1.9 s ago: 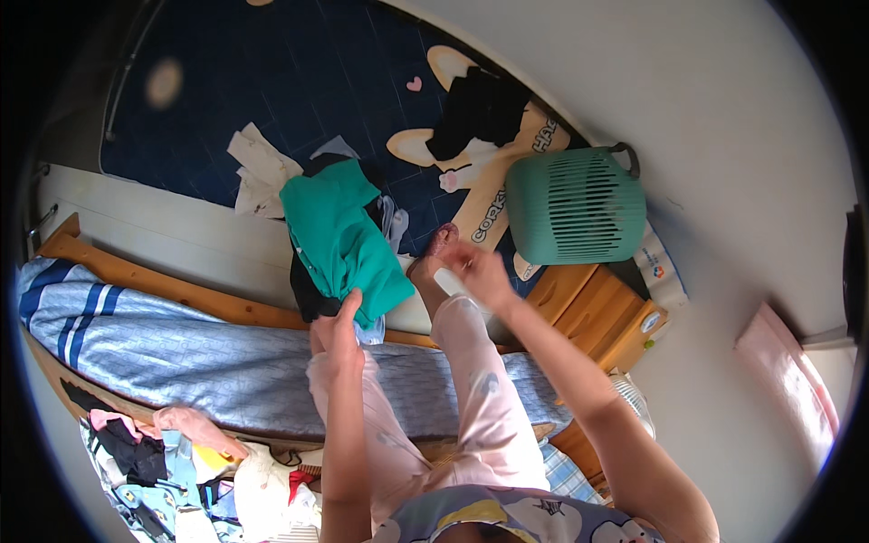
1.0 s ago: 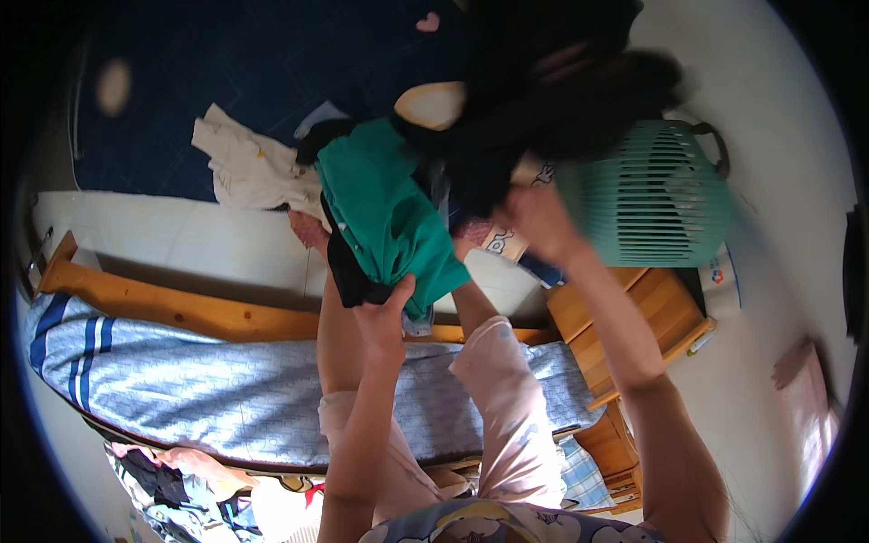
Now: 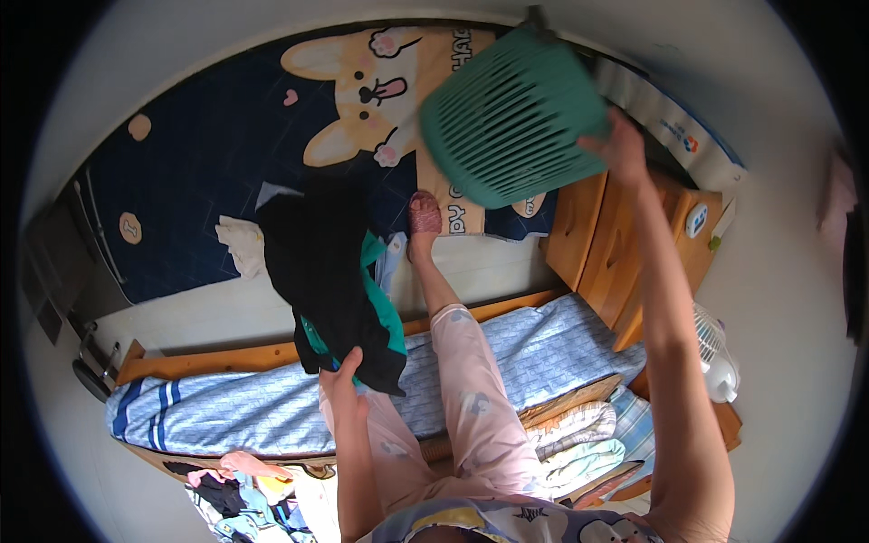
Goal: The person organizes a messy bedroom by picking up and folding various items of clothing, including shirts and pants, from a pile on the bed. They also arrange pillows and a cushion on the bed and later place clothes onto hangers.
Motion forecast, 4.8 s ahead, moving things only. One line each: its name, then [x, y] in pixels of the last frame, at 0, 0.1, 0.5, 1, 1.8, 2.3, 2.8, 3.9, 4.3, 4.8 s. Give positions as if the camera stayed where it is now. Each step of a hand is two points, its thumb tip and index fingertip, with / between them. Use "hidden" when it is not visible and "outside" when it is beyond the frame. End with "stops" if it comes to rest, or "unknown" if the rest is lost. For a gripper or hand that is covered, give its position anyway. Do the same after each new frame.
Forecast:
bundle of clothes with green shirt: [377, 292] [367, 294] [345, 319] [375, 307] [334, 343] [231, 353] [218, 374] outside outside [266, 542]
black garment: [326, 278] [315, 286] [295, 310] [317, 305] [256, 383] [167, 384] [154, 406] outside outside [247, 540]
green laundry basket: [516, 119] [493, 133] [410, 197] [456, 170] [501, 131] stops
left hand: [359, 350]/[339, 335] [354, 360]/[335, 345] [332, 377]/[319, 361] [364, 381]/[349, 366] [323, 448]/[318, 427] [210, 462]/[213, 442] [213, 507]/[209, 475] outside outside [273, 527]/[267, 531]
right hand: [598, 140]/[599, 124] [540, 221]/[526, 194] [478, 280]/[481, 258] [476, 255]/[474, 249] [516, 324]/[513, 316] [431, 406]/[427, 386] [506, 367]/[499, 352] outside outside outside

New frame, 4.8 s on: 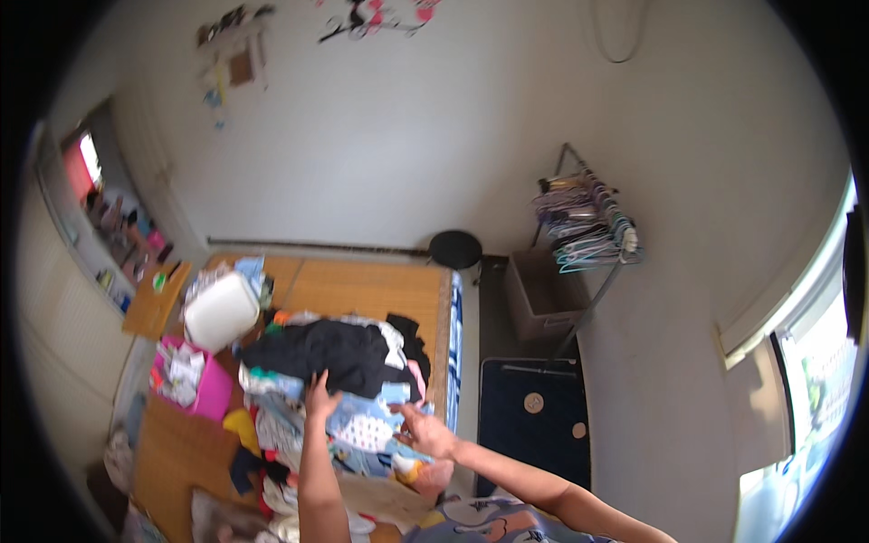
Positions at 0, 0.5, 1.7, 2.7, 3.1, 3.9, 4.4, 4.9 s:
left hand: [341, 395]/[325, 369] [359, 407]/[329, 388] [325, 483]/[307, 498] [391, 468]/[379, 479] [419, 449]/[393, 442] [482, 342]/[475, 326] [482, 294]/[479, 283] [486, 250]/[485, 245]
right hand: [399, 435]/[392, 406] [421, 434]/[410, 409] [366, 416]/[333, 411] [405, 437]/[384, 427] [549, 423]/[541, 415] [575, 369]/[574, 360] [542, 280]/[539, 273] [534, 231]/[533, 225]

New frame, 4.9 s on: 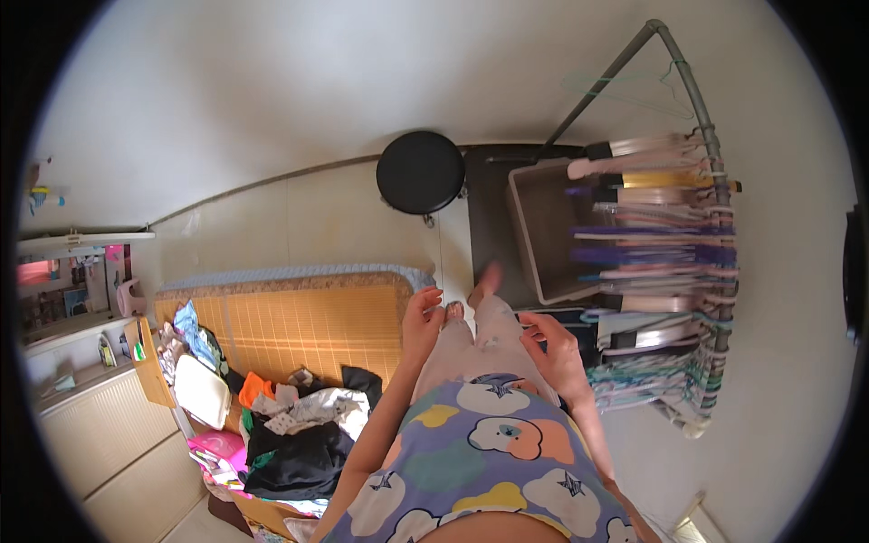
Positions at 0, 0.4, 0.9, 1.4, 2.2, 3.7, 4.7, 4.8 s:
left hand: [440, 311]/[438, 293] [469, 243]/[473, 227] [474, 166]/[485, 154] [472, 158]/[484, 151] [505, 211]/[516, 210] [479, 242]/[492, 247] [497, 239]/[510, 243] [488, 240]/[502, 244]
right hand: [527, 340]/[528, 319] [528, 274]/[528, 251] [504, 197]/[511, 179] [495, 188]/[506, 174] [510, 272]/[521, 268] [431, 306]/[437, 308] stops

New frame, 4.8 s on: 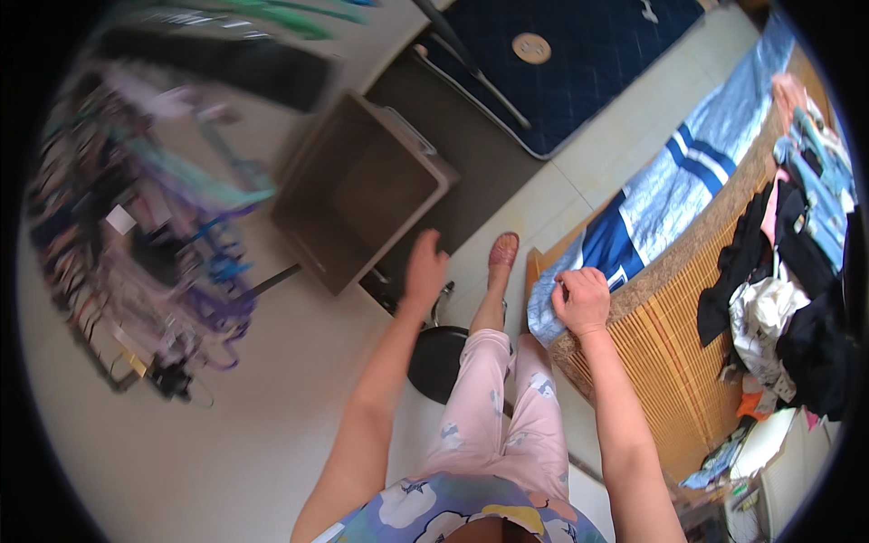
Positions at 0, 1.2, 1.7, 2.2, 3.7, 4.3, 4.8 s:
bunch of pink, silver and green hangers: hidden [137, 282] [149, 252] [116, 251] [148, 239] [147, 221] [144, 258]
gold hanger: hidden [127, 248] [137, 230] [93, 242] [112, 187] [110, 180] [134, 159]
left hand: [441, 257]/[433, 236] [161, 314]/[156, 302] [172, 275]/[170, 253] [135, 280]/[148, 273] [155, 343]/[149, 345] [150, 220]/[156, 200] [135, 223]/[150, 209]
right hand: [564, 287]/[562, 281] [170, 299]/[145, 233] [160, 282]/[169, 219] [116, 274]/[68, 234] [85, 148]/[63, 145] [115, 238]/[83, 219] [139, 245]/[133, 181]

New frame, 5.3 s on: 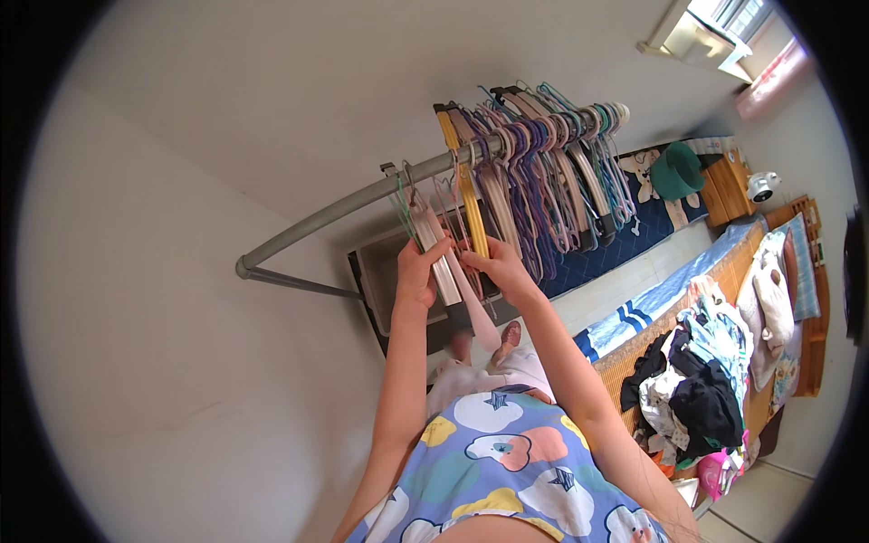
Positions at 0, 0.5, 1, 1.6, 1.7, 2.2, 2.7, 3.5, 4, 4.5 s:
bunch of pink, silver and green hangers: [434, 247] [419, 238] [411, 277] [432, 354] [440, 374] [573, 372] [681, 384] [646, 473] [659, 462] [649, 468]
gold hanger: [466, 190] [474, 201] [480, 213] [499, 246] [509, 270] [577, 364] [659, 443] [629, 501] [657, 476] [662, 488]
left hand: [448, 240]/[440, 225] [452, 276]/[440, 245] [455, 313]/[438, 289] [487, 372]/[469, 361] [495, 387]/[478, 377] [594, 409]/[592, 403] [630, 442]/[637, 438] [612, 498]/[610, 492] [626, 490]/[623, 489] [621, 486]/[617, 483]
right hand: [464, 252]/[462, 247] [468, 253]/[465, 246] [478, 280]/[475, 259] [515, 318]/[515, 313] [530, 341]/[530, 337] [595, 436]/[593, 431] [614, 479]/[614, 478] [621, 510]/[623, 509] [655, 485]/[657, 483] [645, 502]/[653, 501]

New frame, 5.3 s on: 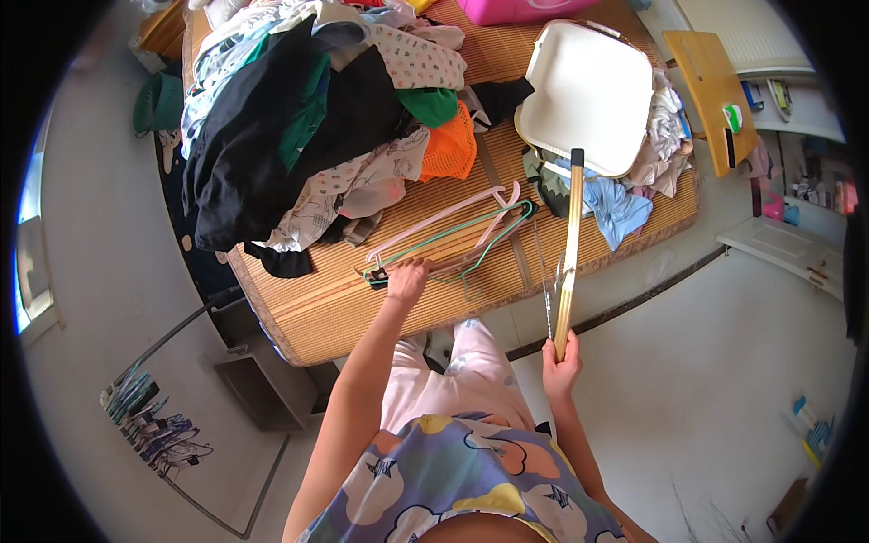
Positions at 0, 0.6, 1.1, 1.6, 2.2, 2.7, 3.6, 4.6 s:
bundle of clothes with green shirt: [292, 102] [292, 102] [311, 106] [273, 26] [250, 78] stops
black garment: [251, 136] [251, 136] [279, 151] [231, 73] [165, 165] [306, 379] [213, 430] [234, 442]
bunch of pink, silver and green hangers: [448, 242] [433, 208] stops
gold hanger: [570, 258] [505, 198] [502, 176] stops
left hand: [425, 273]/[429, 268] [375, 216]/[351, 180] [289, 205]/[282, 182] [244, 137]/[225, 98] [271, 187]/[261, 166] [333, 320]/[357, 310] [293, 426]/[273, 368] [254, 358]/[280, 324]
right hand: [548, 343]/[562, 330] [483, 268]/[498, 246] [366, 179]/[354, 138] [334, 109]/[327, 78] [352, 172]/[333, 174] [361, 361]/[348, 332] [325, 378]/[337, 300] [287, 390]/[285, 371]

